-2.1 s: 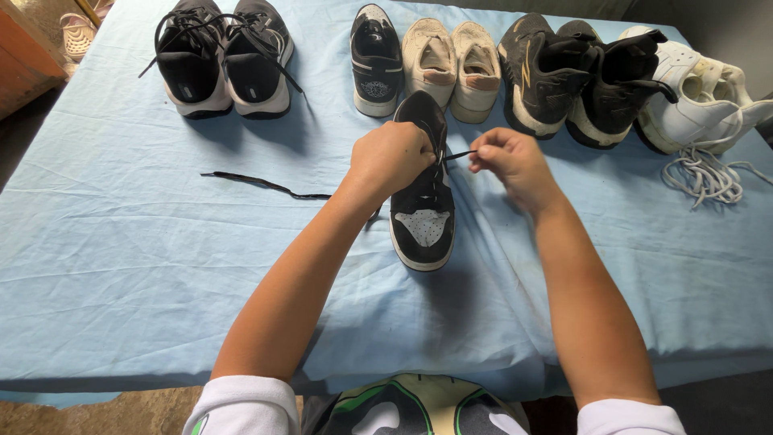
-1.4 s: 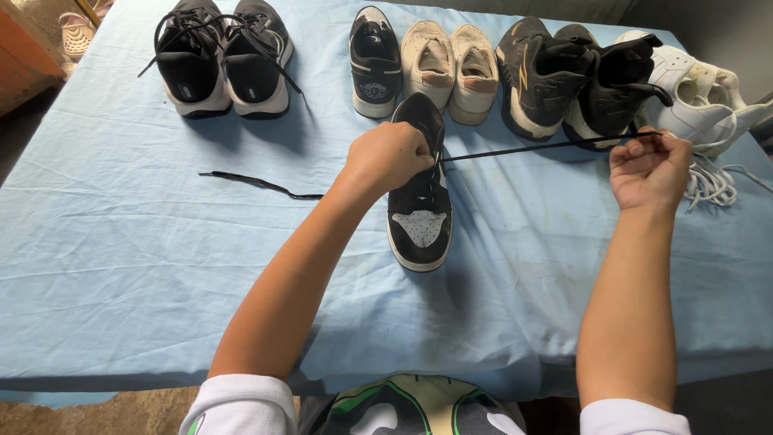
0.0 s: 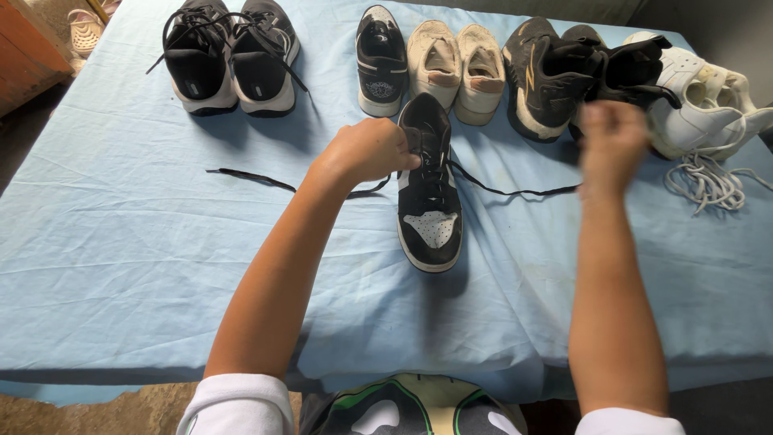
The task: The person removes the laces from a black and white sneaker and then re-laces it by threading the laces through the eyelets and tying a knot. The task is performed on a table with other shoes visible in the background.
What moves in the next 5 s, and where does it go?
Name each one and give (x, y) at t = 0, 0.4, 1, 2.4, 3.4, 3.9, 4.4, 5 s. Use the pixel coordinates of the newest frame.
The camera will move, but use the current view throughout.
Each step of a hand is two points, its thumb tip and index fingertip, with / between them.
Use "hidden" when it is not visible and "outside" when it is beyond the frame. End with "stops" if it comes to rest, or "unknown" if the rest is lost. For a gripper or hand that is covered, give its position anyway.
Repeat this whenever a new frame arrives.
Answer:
left hand: (417, 162)/(397, 163) (418, 159)/(395, 166) (415, 172)/(400, 165) (373, 150)/(363, 164) (100, 68)/(112, 72) (25, 21)/(42, 45) (107, 15)/(95, 37) (362, 103)/(362, 102)
right hand: (588, 116)/(586, 113) (446, 169)/(449, 163) (453, 165)/(449, 168) (498, 155)/(495, 167) (704, 114)/(686, 127) (727, 137)/(712, 137) (725, 133)/(703, 143) (602, 111)/(599, 109)

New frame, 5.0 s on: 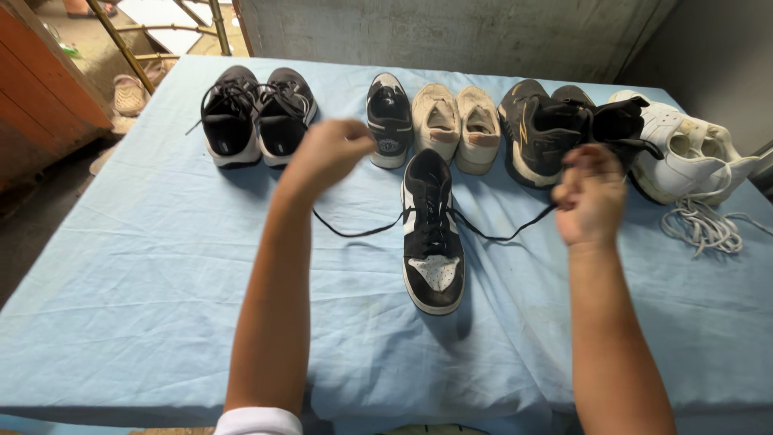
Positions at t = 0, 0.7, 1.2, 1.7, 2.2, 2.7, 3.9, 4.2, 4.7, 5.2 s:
left hand: (370, 150)/(371, 149) (429, 195)/(403, 199) (425, 183)/(400, 196) (420, 182)/(410, 201) (421, 184)/(407, 204) (419, 197)/(404, 200) (414, 198)/(404, 196) (411, 197)/(405, 195) (406, 188)/(404, 190) (414, 195)/(402, 192)
right hand: (590, 155)/(587, 153) (448, 193)/(445, 188) (442, 193)/(437, 187) (434, 197)/(431, 191) (430, 205)/(427, 194) (429, 201)/(429, 191) (426, 201)/(426, 192) (426, 201)/(428, 194) stops

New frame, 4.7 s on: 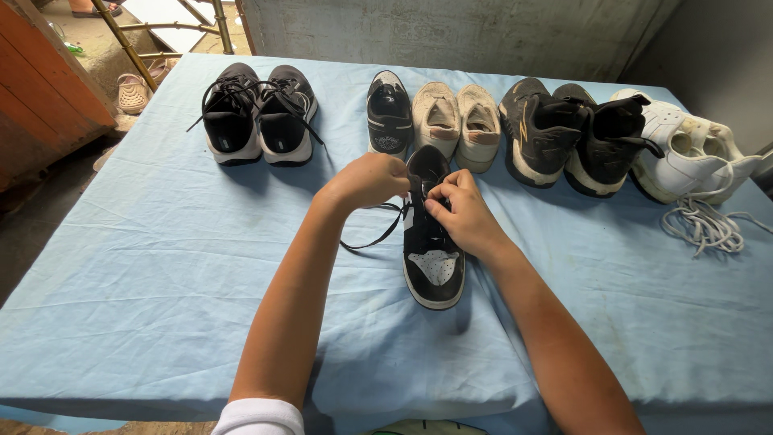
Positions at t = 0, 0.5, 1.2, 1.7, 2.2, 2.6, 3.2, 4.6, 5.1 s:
left hand: (406, 186)/(403, 189) (414, 193)/(402, 190) (393, 182)/(388, 178) (400, 182)/(397, 188) (355, 171)/(351, 167) (291, 148)/(285, 153) (202, 152)/(194, 161) (417, 197)/(401, 198) (408, 193)/(408, 187)

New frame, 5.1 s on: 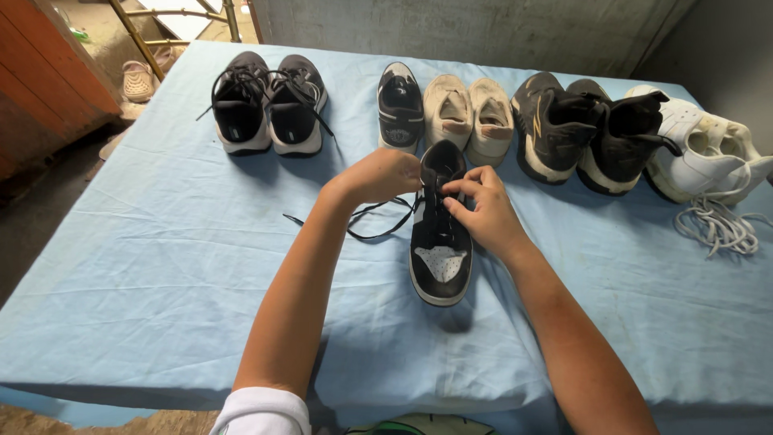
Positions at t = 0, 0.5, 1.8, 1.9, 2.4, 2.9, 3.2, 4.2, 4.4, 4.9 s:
black shoelace: (430, 205) (413, 202) (444, 201) (446, 200) (455, 198) (454, 198) (457, 191) (416, 183) (415, 181) (411, 192)
left hand: (420, 187)/(420, 181) (422, 183)/(413, 183) (417, 186)/(416, 180) (415, 186)/(414, 180) (441, 201)/(445, 193) (443, 201)/(441, 197) (454, 194)/(451, 190) (348, 97)/(353, 96) (318, 62)/(322, 58) (203, 20)/(204, 24)
right hand: (447, 205)/(446, 192) (410, 230)/(407, 204) (562, 151)/(566, 147) (603, 146)/(606, 142) (673, 150)/(681, 149) (674, 158)/(686, 155) (646, 158)/(654, 154) (451, 196)/(445, 176) (446, 196)/(444, 181) (422, 208)/(425, 198)

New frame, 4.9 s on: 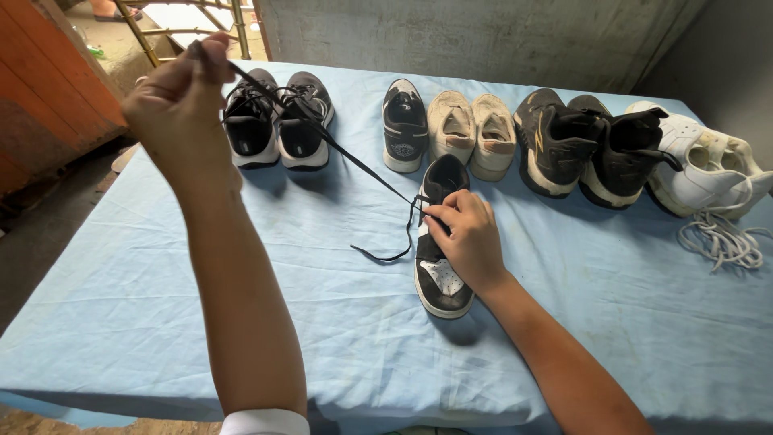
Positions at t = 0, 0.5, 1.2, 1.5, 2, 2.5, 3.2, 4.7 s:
black shoelace: (414, 205) (415, 208) (447, 226) (446, 226) (452, 224) (457, 228) (456, 225) (461, 218)
left hand: (216, 45)/(217, 49) (98, 52)/(120, 56) (459, 182)/(455, 175) (455, 190)/(452, 189) (456, 196)/(455, 194) (459, 200)/(453, 203) stops
right hand: (426, 221)/(428, 211) (427, 219)/(429, 211) (451, 202)/(465, 181) (447, 201)/(457, 187) (470, 199)/(475, 180) (476, 203)/(477, 184) (472, 209)/(470, 201) (476, 205)/(474, 202)

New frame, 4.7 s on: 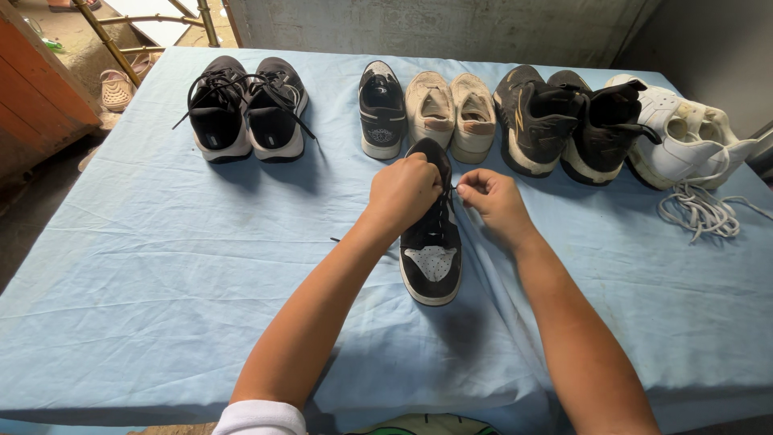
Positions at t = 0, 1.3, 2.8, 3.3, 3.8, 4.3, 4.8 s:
left hand: (438, 187)/(434, 186) (405, 191)/(400, 184) (397, 197)/(399, 193) (394, 195)/(390, 194) (341, 169)/(344, 168) (224, 121)/(236, 125) (250, 131)/(237, 134)
right hand: (458, 189)/(455, 187) (678, 178)/(673, 182) (471, 198)/(479, 200) (474, 203)/(473, 202) (533, 197)/(534, 194) (587, 198)/(593, 197) (570, 179)/(580, 179)

